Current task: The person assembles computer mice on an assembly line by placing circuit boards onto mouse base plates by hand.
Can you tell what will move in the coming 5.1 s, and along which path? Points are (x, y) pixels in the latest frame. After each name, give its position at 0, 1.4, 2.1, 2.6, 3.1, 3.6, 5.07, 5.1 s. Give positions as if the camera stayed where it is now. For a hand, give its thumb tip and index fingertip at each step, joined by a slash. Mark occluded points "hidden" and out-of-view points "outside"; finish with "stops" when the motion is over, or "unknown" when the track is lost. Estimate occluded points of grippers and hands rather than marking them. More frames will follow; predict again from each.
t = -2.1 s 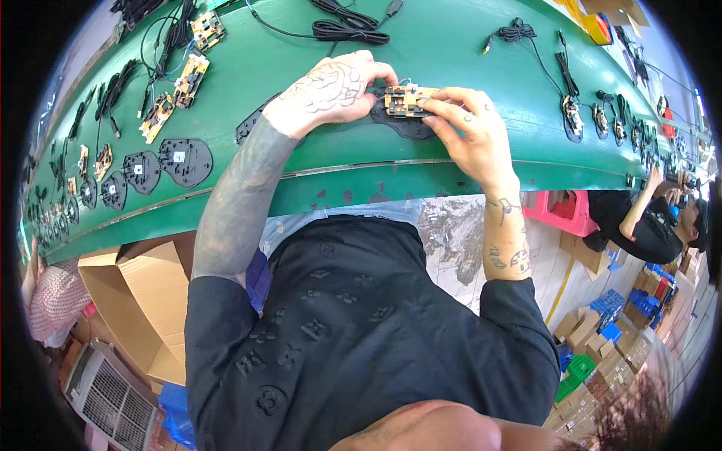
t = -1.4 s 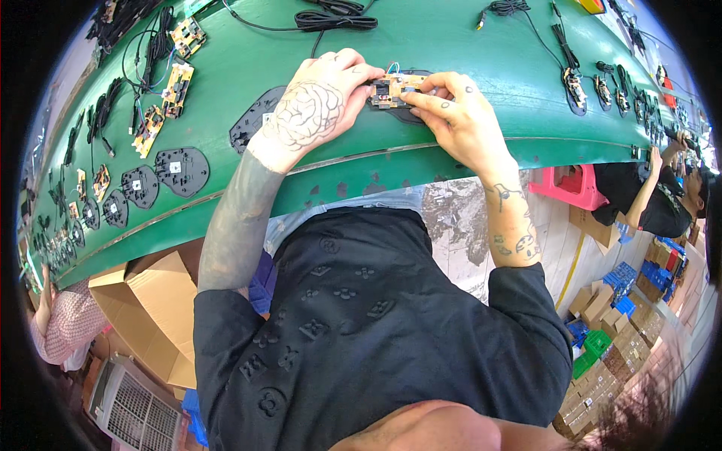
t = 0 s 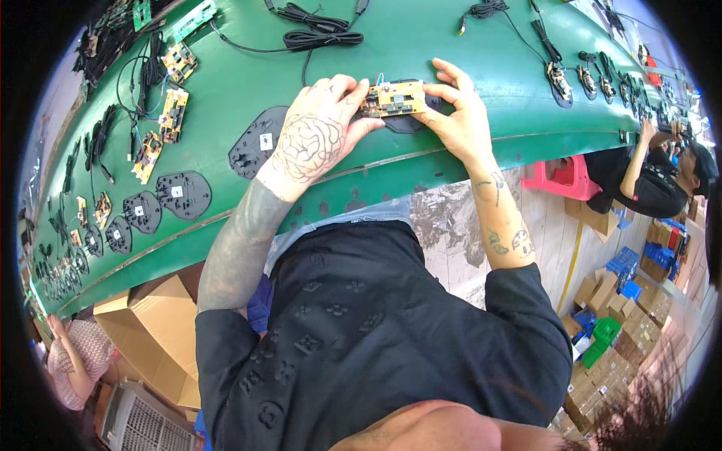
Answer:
mouse circuit board with cable: (396, 98) (385, 100) (382, 94) (389, 99) (387, 98) (388, 99) (398, 102) (398, 101)
left hand: (377, 126)/(365, 84) (375, 116)/(369, 85) (379, 102)/(365, 73) (380, 112)/(369, 81) (384, 110)/(373, 77) (347, 102)/(347, 92) (374, 92)/(375, 90) (376, 91)/(377, 88)
right hand: (412, 110)/(416, 88) (410, 116)/(400, 97) (424, 102)/(392, 83) (417, 97)/(417, 86) (416, 95)/(415, 83) (414, 94)/(417, 86) (399, 114)/(392, 93) (400, 114)/(393, 93)

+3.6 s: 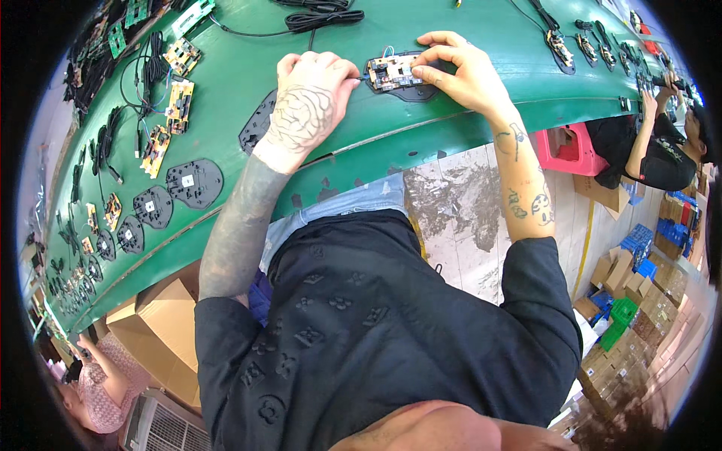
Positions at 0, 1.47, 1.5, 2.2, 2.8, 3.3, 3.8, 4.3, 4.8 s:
mouse circuit board with cable: (394, 72) (406, 73) (406, 72) (438, 44) stops
black mouse base plate: (408, 86) (415, 87) (414, 87) (451, 56) stops
mouse circuit board with cable: (179, 105) (179, 105) (179, 105) (179, 105) (263, 80) (249, 92) (275, 95) (297, 51) (285, 63)
black mouse base plate: (256, 124) (256, 124) (256, 124) (284, 124) (287, 118) (267, 130) (267, 130) (301, 116) (305, 119)
left hand: (353, 82)/(352, 73) (378, 72)/(379, 69) (380, 70)/(381, 67) (304, 143)/(269, 111) (290, 147)/(264, 110) (253, 105)/(233, 98) (251, 116)/(243, 109) (291, 134)/(285, 115) (293, 122)/(292, 111)
right hand: (417, 71)/(419, 64) (405, 90)/(396, 70) (406, 90)/(397, 70) (296, 71)/(278, 50) (303, 76)/(294, 54) (298, 87)/(255, 43) (290, 85)/(262, 33) (321, 29)/(313, 8) (306, 40)/(297, 23)

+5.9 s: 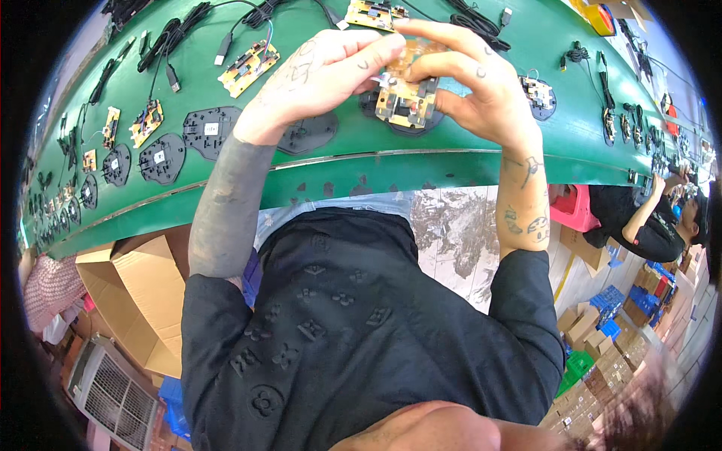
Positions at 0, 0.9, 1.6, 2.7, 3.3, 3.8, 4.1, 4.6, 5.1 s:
mouse circuit board with cable: (407, 88) (428, 57) (401, 95) (390, 97) (391, 92) (396, 93) stops
left hand: (401, 53)/(396, 74) (364, 89)/(354, 81) (364, 85)/(384, 71) (366, 111)/(379, 83) (381, 104)/(383, 71) (381, 106)/(382, 75) (345, 94)/(349, 74) (352, 90)/(355, 83) (359, 94)/(360, 85)
right hand: (433, 79)/(405, 60) (422, 60)/(431, 43) (417, 117)/(412, 101) (425, 122)/(407, 104) (420, 116)/(406, 92) (422, 96)/(424, 88) (423, 102)/(423, 90) (423, 102)/(424, 90) (427, 102)/(424, 82)

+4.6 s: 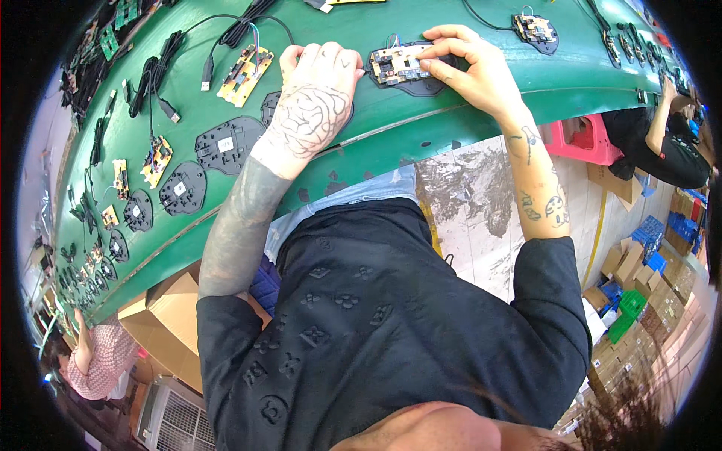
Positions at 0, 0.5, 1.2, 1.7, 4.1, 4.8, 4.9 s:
black mouse base plate: (414, 80) (416, 80) (430, 73) stops
black mouse base plate: (272, 108) (272, 108) (272, 108) (272, 108) (322, 102) (338, 83) (338, 84)
left hand: (355, 72)/(356, 64) (364, 74)/(362, 65) outside outside unknown
right hand: (427, 66)/(425, 54) (432, 65)/(423, 46) (399, 35)/outside outside (334, 118)/(326, 80) (346, 81)/(344, 64) (350, 84)/(346, 65)

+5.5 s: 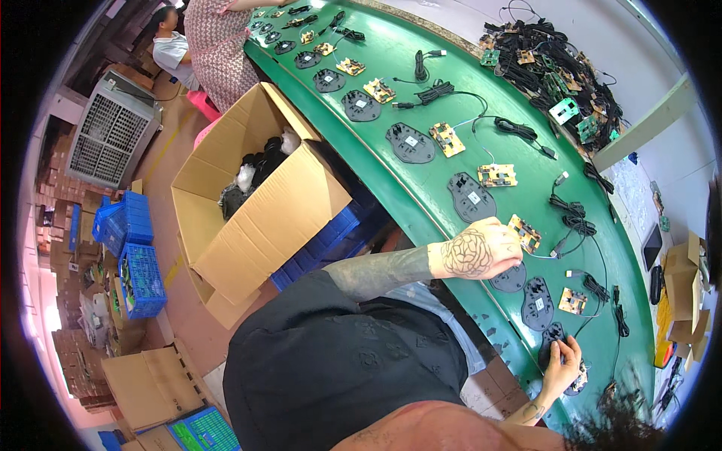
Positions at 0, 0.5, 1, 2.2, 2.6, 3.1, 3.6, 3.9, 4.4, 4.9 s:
black mouse base plate: (552, 344) (551, 342) (551, 342) (551, 342) (553, 342) (562, 354) (540, 325) (458, 270) hidden hidden
black mouse base plate: (537, 303) (537, 303) (537, 303) (537, 303) (537, 303) (548, 323) (538, 327) (455, 273) hidden hidden
black mouse base plate: (509, 277) (509, 277) (509, 277) (507, 272) (520, 292) (549, 317) (535, 321) (457, 264) hidden hidden
left hand: (515, 265)/(516, 259) (513, 300)/(524, 299) (530, 304)/(542, 298) (486, 260)/(493, 245) (492, 274)/(504, 263) (526, 313)/(541, 300) (523, 324)/(540, 313) (452, 285)/(464, 256) (215, 157)/(201, 162) (352, 142)/(331, 117)
right hand: (556, 344)/(559, 342) (569, 363)/(573, 350) (571, 369)/(564, 365) (624, 263)/(622, 253) (537, 354)/(561, 347) (540, 360)/(577, 351) (518, 326)/(568, 315) (435, 290)/(484, 253) (538, 285)/(554, 284) (548, 228)/(596, 230)

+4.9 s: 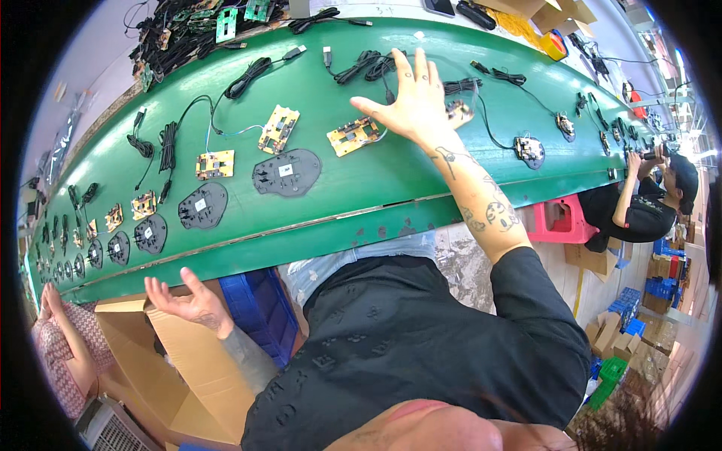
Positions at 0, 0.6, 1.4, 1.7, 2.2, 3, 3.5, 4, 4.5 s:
mouse circuit board with cable: (353, 135) (393, 138) (236, 132) hidden hidden hidden hidden hidden hidden
mouse circuit board with cable: (458, 114) (442, 109) (235, 109) hidden hidden hidden hidden hidden hidden
mouse circuit board with cable: (214, 165) (214, 165) (214, 165) (214, 165) (216, 159) (331, 120) (314, 133) (311, 126) (303, 173)
black mouse base plate: (287, 173) (287, 173) (287, 173) (287, 173) (287, 173) (287, 173) (319, 175) (322, 175) (326, 184)
left hand: (179, 267)/(149, 280) (202, 262)/(187, 260) (210, 265)/(201, 257) (208, 262)/(199, 257) (259, 221)/(252, 209) (302, 161)/(294, 154) (287, 180)/(278, 179) (285, 177)/(298, 160) (284, 171)/(297, 152)
right hand: (363, 99)/(402, 48) (401, 56)/(407, 36) (238, 58)/(241, 59) unknown

